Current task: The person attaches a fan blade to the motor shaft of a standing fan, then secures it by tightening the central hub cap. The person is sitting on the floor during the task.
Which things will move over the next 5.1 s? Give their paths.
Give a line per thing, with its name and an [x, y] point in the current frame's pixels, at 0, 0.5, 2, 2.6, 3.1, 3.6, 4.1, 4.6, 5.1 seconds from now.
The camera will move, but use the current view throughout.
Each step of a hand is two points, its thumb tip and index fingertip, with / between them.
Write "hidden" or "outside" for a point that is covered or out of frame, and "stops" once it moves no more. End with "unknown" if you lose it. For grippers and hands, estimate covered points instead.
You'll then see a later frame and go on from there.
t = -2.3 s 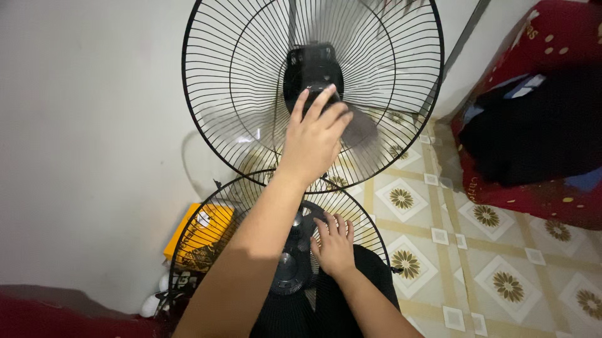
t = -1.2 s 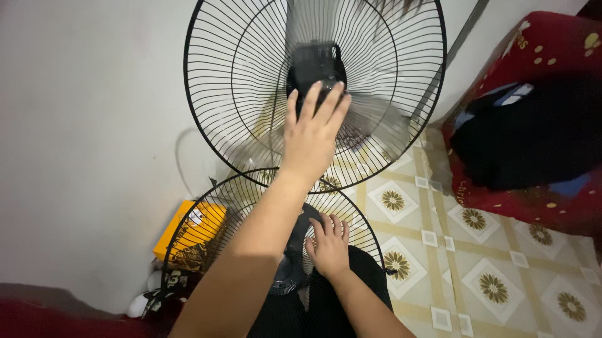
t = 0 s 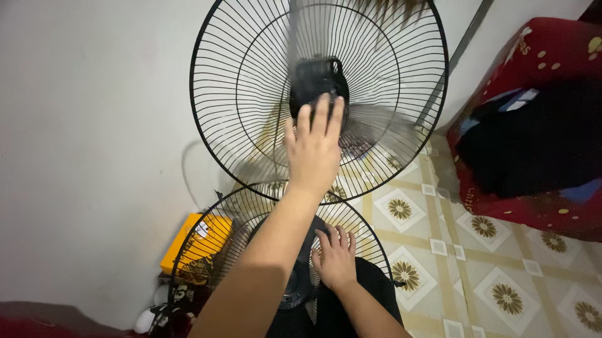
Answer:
left hand: [334, 138]/[338, 100] [343, 143]/[344, 107] [352, 149]/[357, 125] [337, 139]/[354, 109] [337, 142]/[345, 102] [352, 140]/[348, 105] [352, 135]/[339, 105] [360, 149]/[366, 120] [354, 146]/[357, 123]

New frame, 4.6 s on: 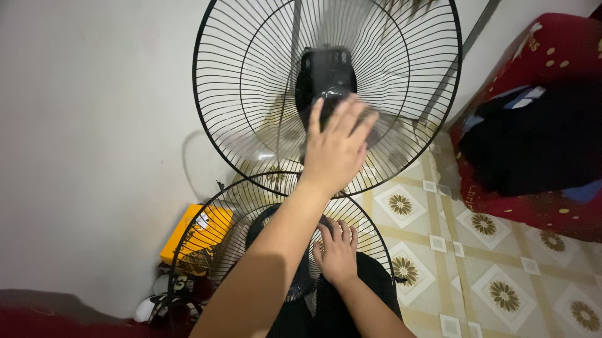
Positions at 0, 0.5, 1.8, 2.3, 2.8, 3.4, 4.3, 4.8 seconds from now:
left hand: [363, 142]/[371, 113] [357, 140]/[362, 116] [348, 133]/[364, 111] [347, 131]/[347, 90] [357, 130]/[342, 90] [354, 128]/[338, 94] [356, 134]/[365, 118] [357, 125]/[342, 90]

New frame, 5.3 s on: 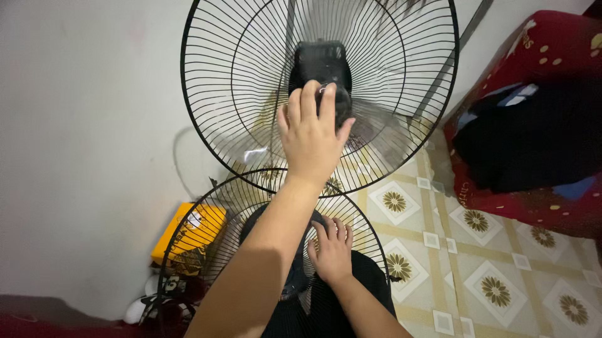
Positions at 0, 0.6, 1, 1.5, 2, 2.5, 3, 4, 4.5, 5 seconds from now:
left hand: [348, 121]/[333, 89] [350, 125]/[334, 91] [346, 129]/[357, 104] [346, 128]/[353, 101] [348, 123]/[327, 90] [349, 127]/[343, 90] [340, 131]/[361, 98] [351, 126]/[331, 91] [349, 129]/[346, 93] [340, 128]/[355, 97]

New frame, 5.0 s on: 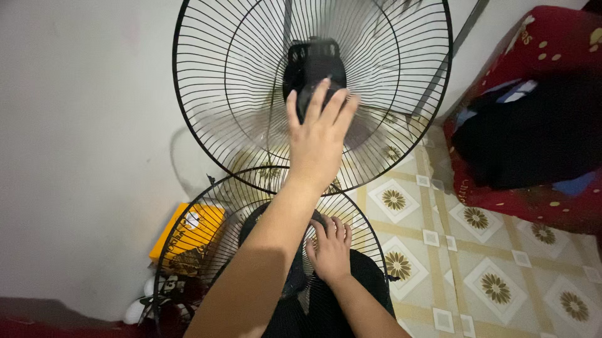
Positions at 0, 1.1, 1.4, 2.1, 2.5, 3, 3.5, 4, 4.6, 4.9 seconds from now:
left hand: [337, 126]/[352, 94] [347, 124]/[315, 89] [332, 124]/[337, 84] [328, 125]/[341, 84] [345, 127]/[314, 91] [320, 160]/[307, 128] [299, 235]/[276, 208] [298, 242]/[282, 220] stops
right hand: [309, 242]/[314, 221] [309, 241]/[315, 220] [309, 241]/[314, 221] [310, 241]/[314, 220] [310, 240]/[315, 220] [309, 241]/[314, 221] [316, 227]/[320, 218] [343, 129]/[360, 105] [328, 119]/[331, 83] [327, 111]/[329, 80]

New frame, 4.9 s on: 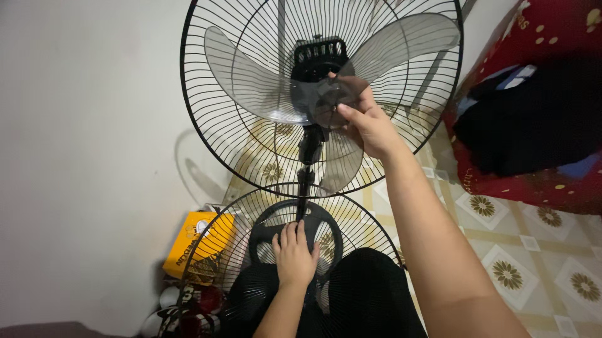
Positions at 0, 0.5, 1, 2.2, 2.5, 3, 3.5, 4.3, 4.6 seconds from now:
black round hub cap: [308, 227] [308, 227] [308, 227] [297, 233] [331, 159] [335, 101] stops
left hand: [317, 242]/[299, 221] [304, 203]/[296, 189] [304, 210]/[311, 204] [285, 232]/[283, 219] [290, 235]/[289, 224] stops
right hand: [340, 108]/[339, 77] [344, 111]/[345, 83] [344, 106]/[353, 84] [305, 241]/[303, 220] [329, 174]/[336, 151] [329, 120]/[345, 94] [330, 109]/[352, 106] [326, 112]/[353, 112] [339, 110]/[351, 105]

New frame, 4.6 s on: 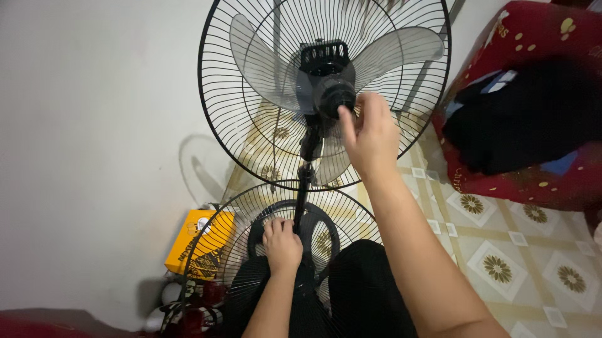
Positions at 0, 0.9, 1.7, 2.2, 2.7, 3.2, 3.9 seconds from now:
right hand: [343, 109]/[354, 105] [334, 122]/[342, 95] [326, 116]/[348, 98] [341, 127]/[334, 105] [333, 121]/[328, 112] [334, 121]/[340, 89] [342, 150]/[360, 127]

